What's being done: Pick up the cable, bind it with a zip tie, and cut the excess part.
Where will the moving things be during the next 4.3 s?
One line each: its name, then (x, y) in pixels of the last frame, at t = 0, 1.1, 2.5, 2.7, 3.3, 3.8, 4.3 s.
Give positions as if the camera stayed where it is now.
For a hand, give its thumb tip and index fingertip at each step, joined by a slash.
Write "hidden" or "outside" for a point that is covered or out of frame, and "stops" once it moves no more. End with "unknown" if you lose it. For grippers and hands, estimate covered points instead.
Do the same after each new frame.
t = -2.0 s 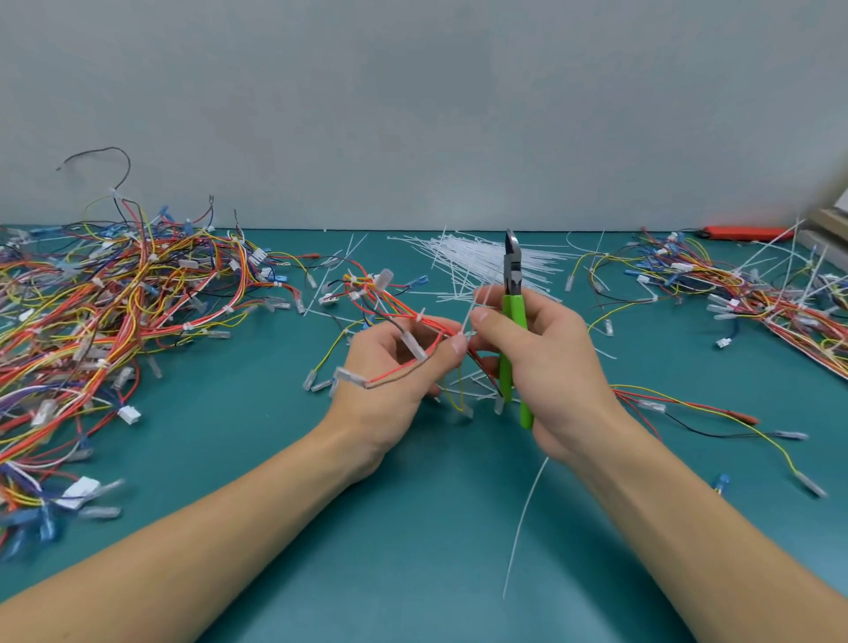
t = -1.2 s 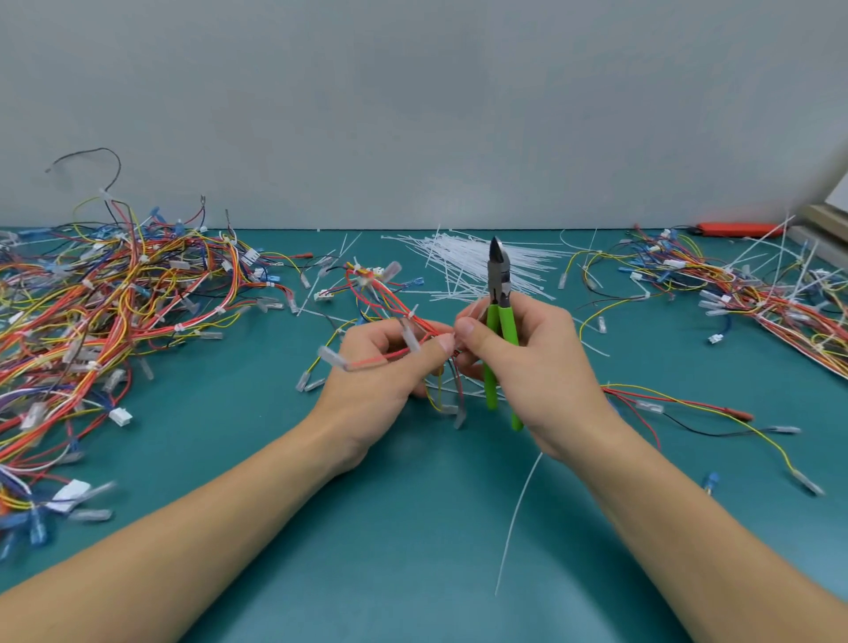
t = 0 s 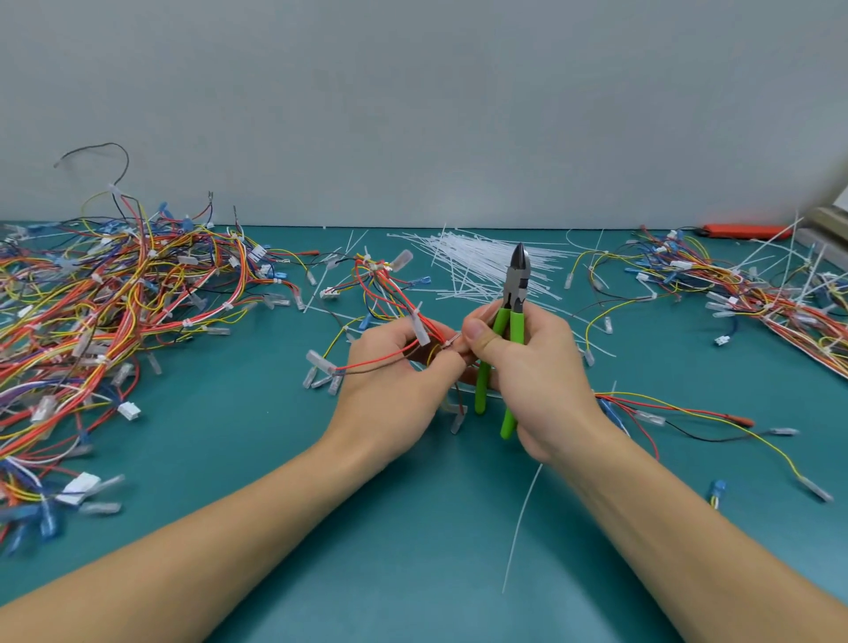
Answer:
green-handled cutters: (510, 322) (514, 344) (503, 357) (501, 357) (495, 346) (477, 329) (466, 336)
left hand: (456, 347)/(466, 351) (428, 324)/(435, 316) (436, 327)/(432, 316) stops
right hand: (467, 326)/(470, 327) (475, 345)/(492, 361) (463, 355)/(501, 380) (461, 352)/(501, 381) (462, 338)/(513, 376) (471, 326)/(497, 387) (464, 335)/(494, 389)

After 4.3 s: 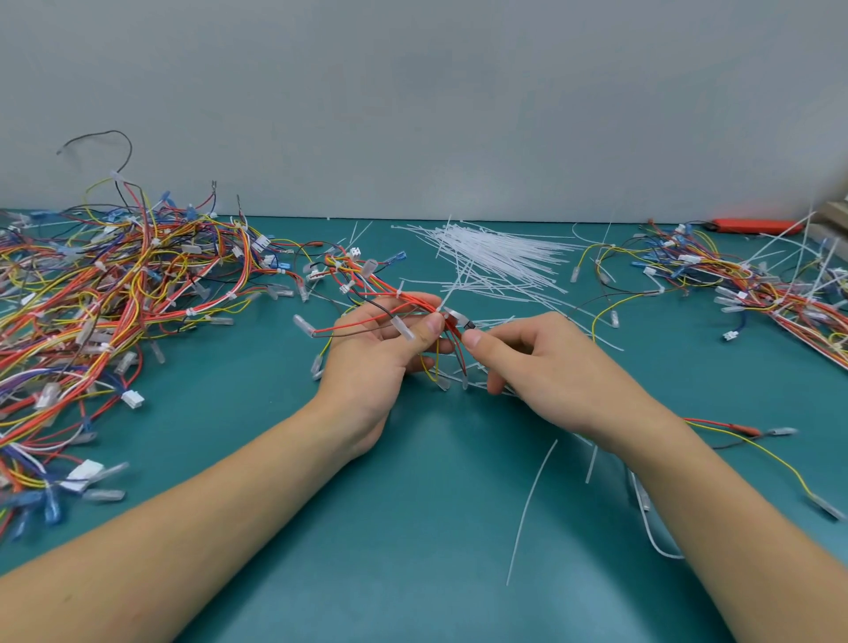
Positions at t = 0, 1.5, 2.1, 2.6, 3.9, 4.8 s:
multicolored wire harness: (443, 322) (442, 323) (444, 327) (436, 324) (438, 303) (436, 267)
green-handled cutters: (472, 327) (469, 330) (511, 309) (550, 337) (562, 316) (555, 297)
left hand: (439, 322)/(438, 307) (445, 329)/(430, 310) (440, 344)/(430, 308) (417, 336)/(416, 307) (417, 303)/(399, 286) (468, 313)/(450, 300)
right hand: (469, 327)/(499, 381) (467, 327)/(496, 385) (492, 298)/(509, 339) (517, 356)/(527, 351) (535, 324)/(532, 326) (508, 307)/(509, 287)

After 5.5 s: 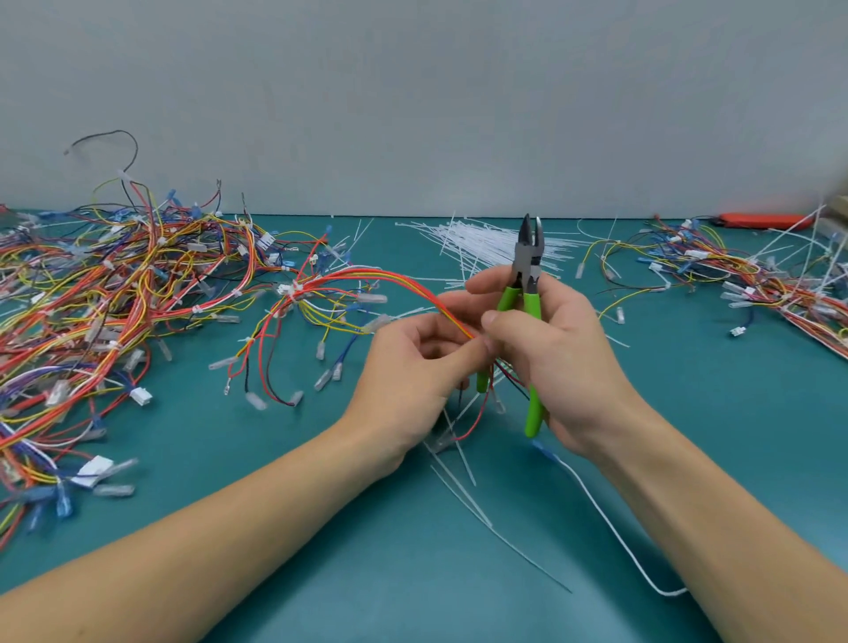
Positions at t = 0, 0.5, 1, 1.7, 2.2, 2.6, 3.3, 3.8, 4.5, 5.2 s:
multicolored wire harness: (404, 282) (405, 295) (411, 291) (408, 280) (405, 278) (404, 280) (404, 284) (396, 287) (381, 282) (386, 286)
green-handled cutters: (522, 302) (549, 300) (531, 320) (520, 344) (508, 345) (503, 343) (541, 362) (556, 365) (659, 364) (692, 383)
left hand: (494, 342)/(477, 352) (473, 340)/(469, 336) (462, 328)/(469, 323) (454, 323)/(459, 295) (459, 322)/(464, 298) (460, 327)/(467, 302) (449, 312)/(454, 303) (431, 301)/(436, 298) (442, 309)/(438, 301) (429, 302)/(432, 299)
right hand: (489, 326)/(475, 293) (514, 299)/(512, 295) (483, 319)/(489, 335) (476, 344)/(509, 382) (477, 341)/(499, 386) (479, 345)/(504, 388) (484, 335)/(495, 365) (499, 352)/(497, 359) (609, 351)/(624, 357) (606, 342)/(633, 352)

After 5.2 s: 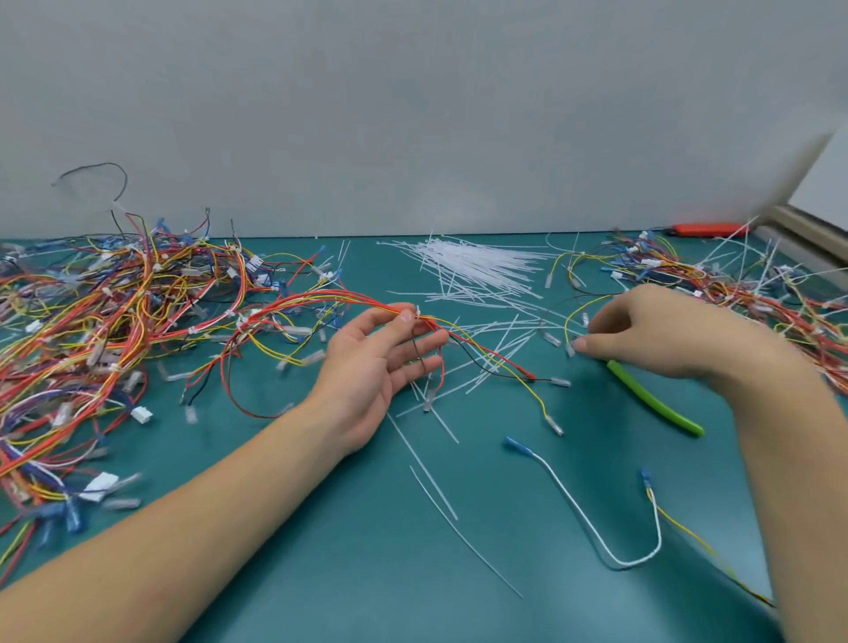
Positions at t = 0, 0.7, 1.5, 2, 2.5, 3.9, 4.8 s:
multicolored wire harness: (371, 302) (358, 301) (359, 299) (439, 227) (510, 246) (453, 354) (422, 363)
left hand: (411, 315)/(413, 312) (421, 319)/(423, 319) (430, 321)/(432, 323) (460, 354)/(466, 337) (383, 364)/(414, 320) (439, 318)/(450, 307) (400, 307)/(412, 298)
right hand: (570, 344)/(595, 353) (599, 503)/(595, 485) (416, 278)/(404, 277) (529, 250)/(511, 263) (633, 243)/(623, 263) (524, 288)/(492, 249) (527, 290)/(505, 306)

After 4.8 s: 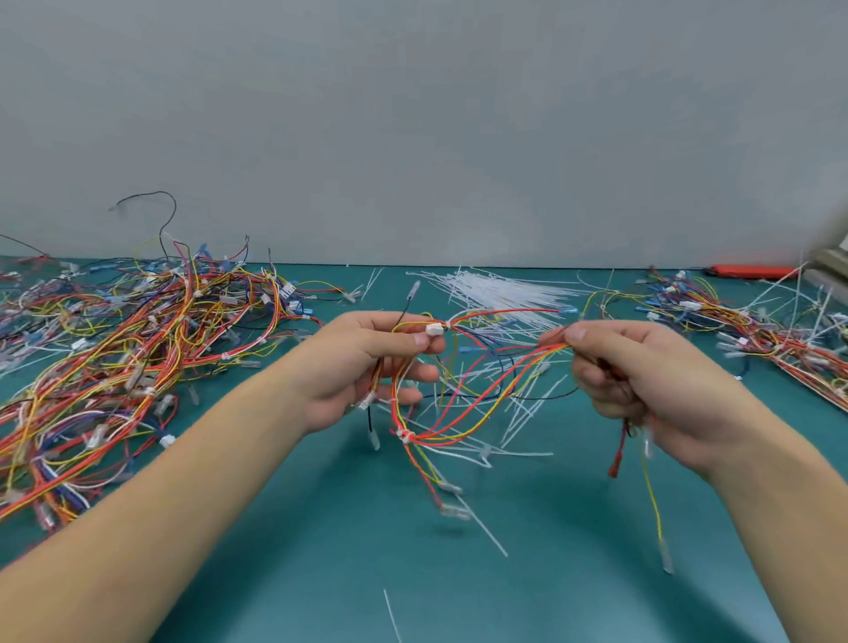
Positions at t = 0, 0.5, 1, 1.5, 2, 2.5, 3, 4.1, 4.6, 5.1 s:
multicolored wire harness: (450, 404) (416, 411) (493, 382) (492, 282) (435, 269) (369, 380) (301, 384) (159, 363) (162, 361) (200, 316)
left hand: (431, 345)/(443, 336) (399, 302)/(412, 295) (364, 285)/(417, 305) (355, 252)/(369, 249) (310, 262)/(314, 260) (307, 269)/(323, 246) (301, 205)/(302, 199) (205, 255)/(212, 254) (229, 233)/(237, 231) (292, 200)/(302, 191)
right hand: (562, 334)/(539, 349) (548, 367)/(547, 380) (627, 311)/(638, 324) (616, 316)/(607, 315) (546, 348)/(515, 327) (527, 431)/(507, 424) (387, 601)/(323, 582) (70, 557)/(68, 483) unknown

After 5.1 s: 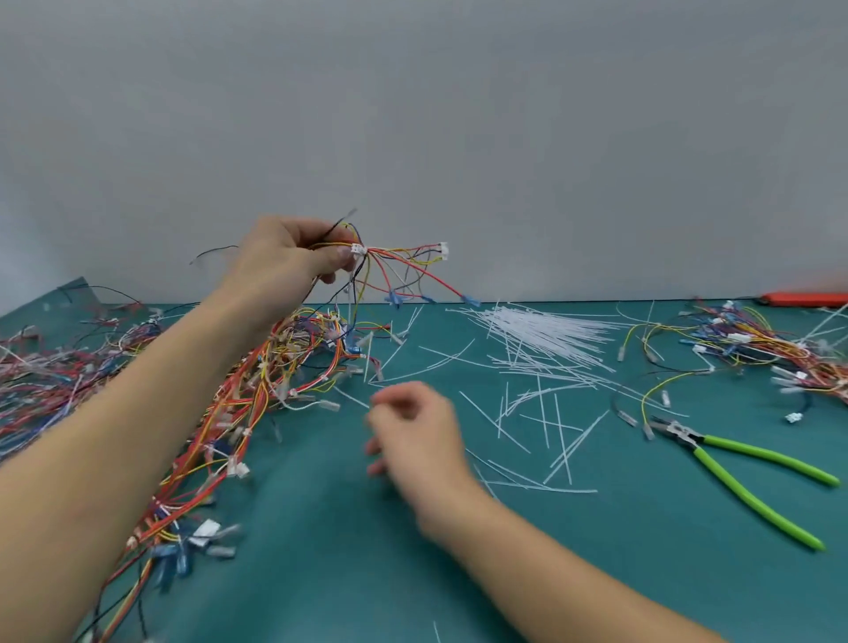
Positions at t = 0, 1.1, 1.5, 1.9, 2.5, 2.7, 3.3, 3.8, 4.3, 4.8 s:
multicolored wire harness: (272, 358) (376, 453) (402, 424) (416, 403) (419, 400) (414, 395) (409, 399) (408, 403) stops
green-handled cutters: (722, 456) (722, 456) (722, 456) (722, 456) (722, 456) (722, 456) (658, 429) (601, 416) (599, 426) (591, 433)
left hand: (348, 255)/(357, 249) (446, 380)/(443, 386) (543, 449)/(538, 459) (548, 423)/(564, 423) (544, 421)/(555, 431) (533, 410)/(537, 418) (526, 433)/(538, 403) (544, 447)/(551, 412) (553, 462)/(550, 410) (548, 472)/(544, 442)
right hand: (372, 418)/(367, 406) (548, 439)/(525, 438) (553, 424)/(532, 414) (560, 415)/(542, 411) (546, 410)/(566, 431) (630, 429)/(659, 390) (629, 406)/(621, 442) (544, 420)/(549, 427) (551, 427)/(557, 440) (542, 435)/(560, 458)

